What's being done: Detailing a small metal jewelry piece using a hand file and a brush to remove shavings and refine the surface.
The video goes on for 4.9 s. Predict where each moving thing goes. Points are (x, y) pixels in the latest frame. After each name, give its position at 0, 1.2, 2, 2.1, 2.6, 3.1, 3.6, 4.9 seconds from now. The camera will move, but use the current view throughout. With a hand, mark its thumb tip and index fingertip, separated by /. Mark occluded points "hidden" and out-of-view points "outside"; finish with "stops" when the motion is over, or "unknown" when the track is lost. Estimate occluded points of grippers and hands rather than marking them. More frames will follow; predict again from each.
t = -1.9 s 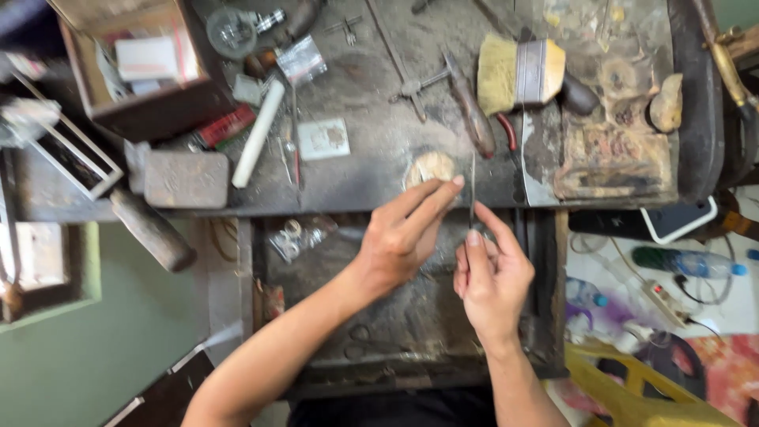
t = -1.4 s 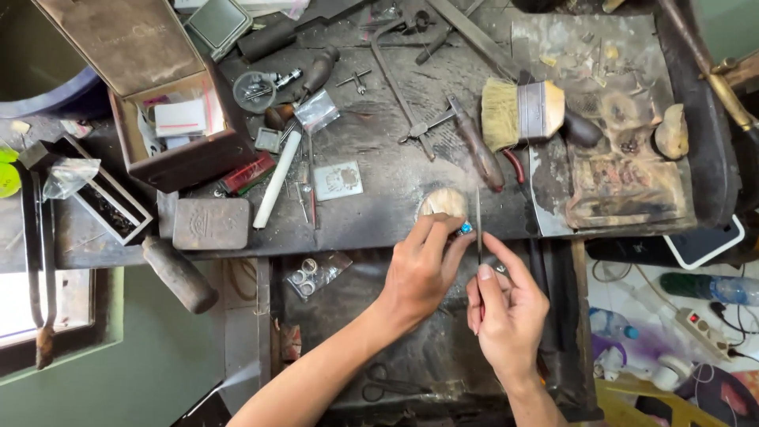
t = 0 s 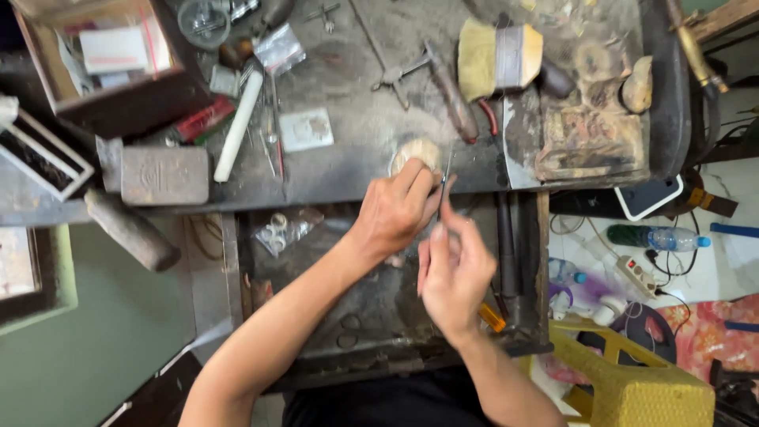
thin metal hand file: (446, 185) (446, 173) (461, 181) (449, 201) (448, 200) (444, 178) (439, 170) (446, 187)
right hand: (442, 231)/(435, 210) (447, 215)/(436, 200) (468, 219)/(464, 188) (456, 238)/(453, 210) (453, 243)/(447, 218) (458, 214)/(445, 190) (459, 198)/(444, 177) (451, 230)/(444, 202)

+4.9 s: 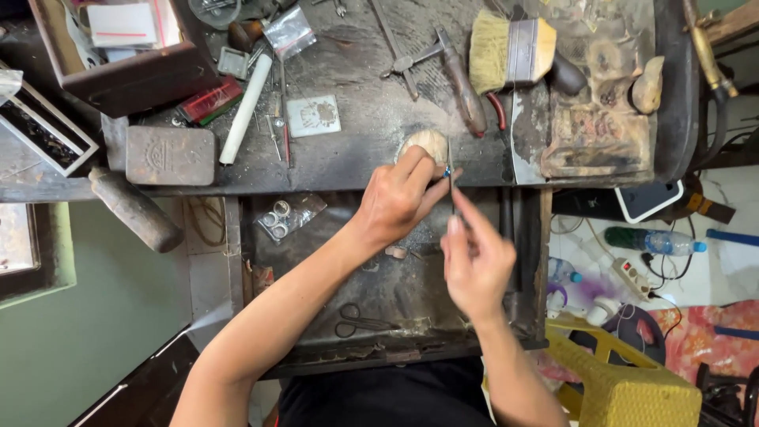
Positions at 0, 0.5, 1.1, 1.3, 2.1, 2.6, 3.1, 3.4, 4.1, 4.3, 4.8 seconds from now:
thin metal hand file: (452, 180) (453, 172) (449, 188) (454, 153) (450, 171) (471, 168) (449, 190) (451, 169) (451, 177) (451, 160) (457, 165)
right hand: (455, 224)/(449, 196) (448, 214)/(448, 186) (437, 233)/(445, 204) (450, 201)/(453, 171) (456, 215)/(449, 189) (476, 211)/(473, 179) (448, 236)/(452, 201) (445, 215)/(452, 179) (445, 221)/(448, 187) (449, 207)/(452, 173) (455, 209)/(458, 175)

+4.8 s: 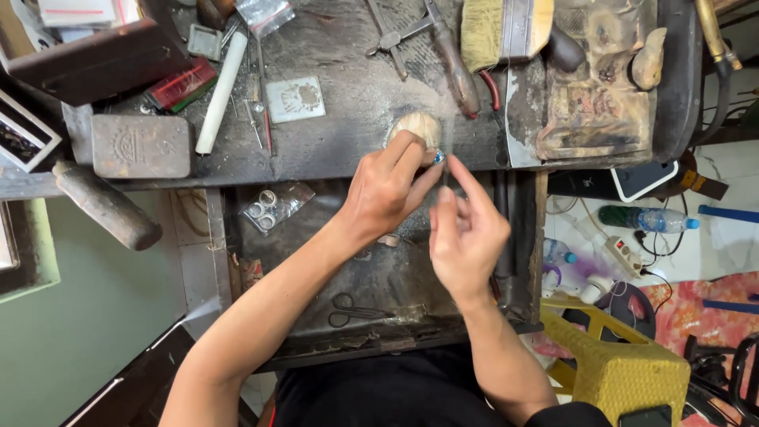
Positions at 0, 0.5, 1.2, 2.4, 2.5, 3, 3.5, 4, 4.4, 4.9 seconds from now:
thin metal hand file: (448, 148) (440, 179) (454, 152) (458, 134) (455, 133) (453, 135) (465, 137) (442, 139) (442, 139) (471, 144)
silver ring with blue stone: (439, 155) (436, 157) (435, 153) (446, 117) (446, 119) (446, 116) (444, 104) (440, 90) (441, 89) (450, 107)
left hand: (437, 156)/(424, 164) (436, 156)/(428, 162) (437, 155)/(424, 160) (437, 118)/(458, 113) (435, 120)/(455, 114) (439, 117)/(457, 112) (433, 109)/(448, 88) (437, 96)/(445, 83) (441, 96)/(445, 85) (455, 125)/(459, 88)
right hand: (447, 195)/(449, 159) (437, 226)/(441, 192) (456, 197)/(455, 163) (458, 186)/(460, 158) (456, 187)/(458, 160) (447, 188)/(452, 159) (451, 190)/(460, 159) (438, 189)/(441, 161) (440, 188)/(441, 160) (466, 196)/(470, 166)

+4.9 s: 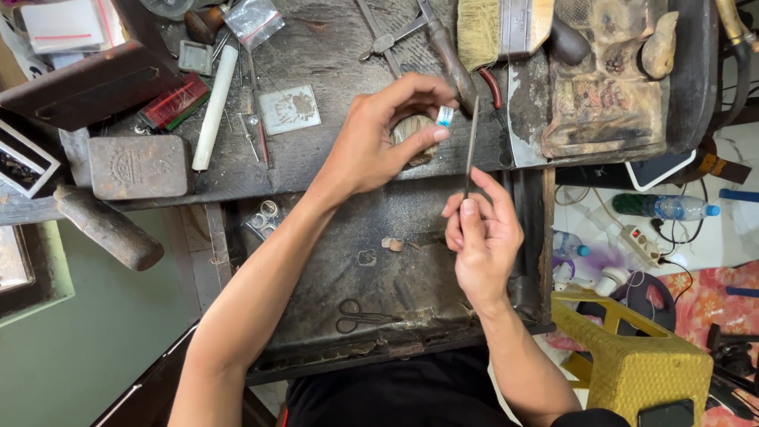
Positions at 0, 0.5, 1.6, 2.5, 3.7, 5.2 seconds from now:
thin metal hand file: (471, 149) (458, 151) (453, 144) (452, 146) (453, 149) (463, 151)
silver ring with blue stone: (445, 116) (445, 143) stops
left hand: (450, 134)/(453, 96) (453, 156)/(462, 135) (444, 155)/(458, 150) (441, 152)/(456, 152) (444, 153)/(453, 150) (440, 155)/(459, 144)
right hand: (467, 203)/(471, 172) (479, 187)/(472, 174) (460, 178)/(456, 158) (451, 198)/(452, 175) (464, 189)/(460, 175) (483, 177)/(474, 171)

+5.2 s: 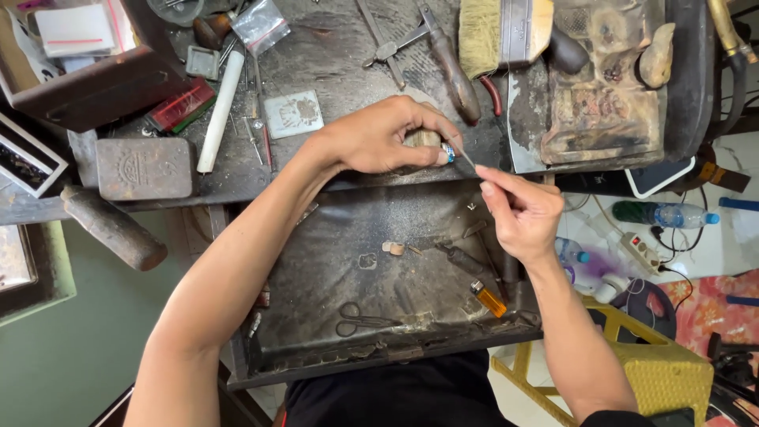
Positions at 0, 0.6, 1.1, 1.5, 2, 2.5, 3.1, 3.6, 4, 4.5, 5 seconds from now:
thin metal hand file: (465, 157) (456, 154) (497, 140) (462, 141) (454, 147) (452, 146) (446, 109) (445, 140) (447, 140) (446, 114) (447, 125)
silver ring with blue stone: (448, 153) (449, 156) (456, 129) (437, 118) stops
left hand: (443, 159)/(461, 149) (446, 161)/(464, 151) (467, 147)/(477, 125) (437, 120)/(448, 108) (438, 125)/(444, 115) (434, 125)/(442, 110) (433, 125)/(445, 114) (430, 128)/(444, 117) stops
right hand: (485, 182)/(476, 176) (486, 176)/(472, 169) (508, 188)/(504, 168) (471, 196)/(469, 166) (457, 191)/(454, 160) (458, 190)/(454, 161) (450, 160)/(448, 129) (446, 192)/(447, 159) (449, 192)/(450, 161) (454, 151)/(448, 121) (461, 163)/(450, 137)

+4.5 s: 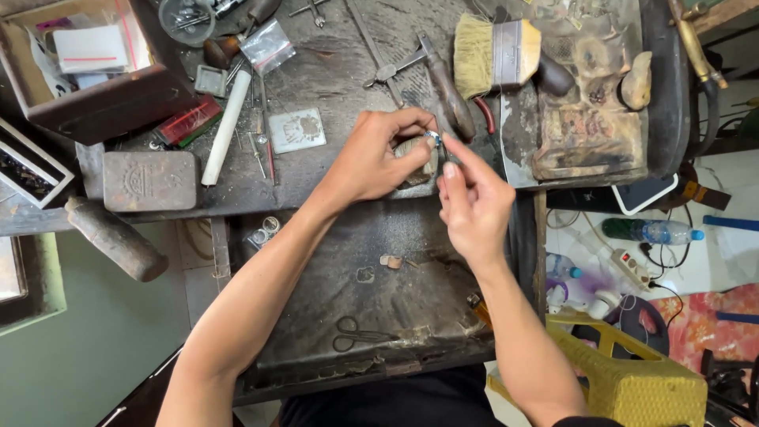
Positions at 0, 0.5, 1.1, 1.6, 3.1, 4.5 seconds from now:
thin metal hand file: (441, 133) (442, 143) (441, 123) (438, 160) (444, 155) (443, 141)
right hand: (449, 167)/(443, 139) (455, 179)/(445, 154) (446, 171)/(446, 139) (432, 212)/(439, 179) (451, 200)/(448, 175) (458, 165)/(446, 141)

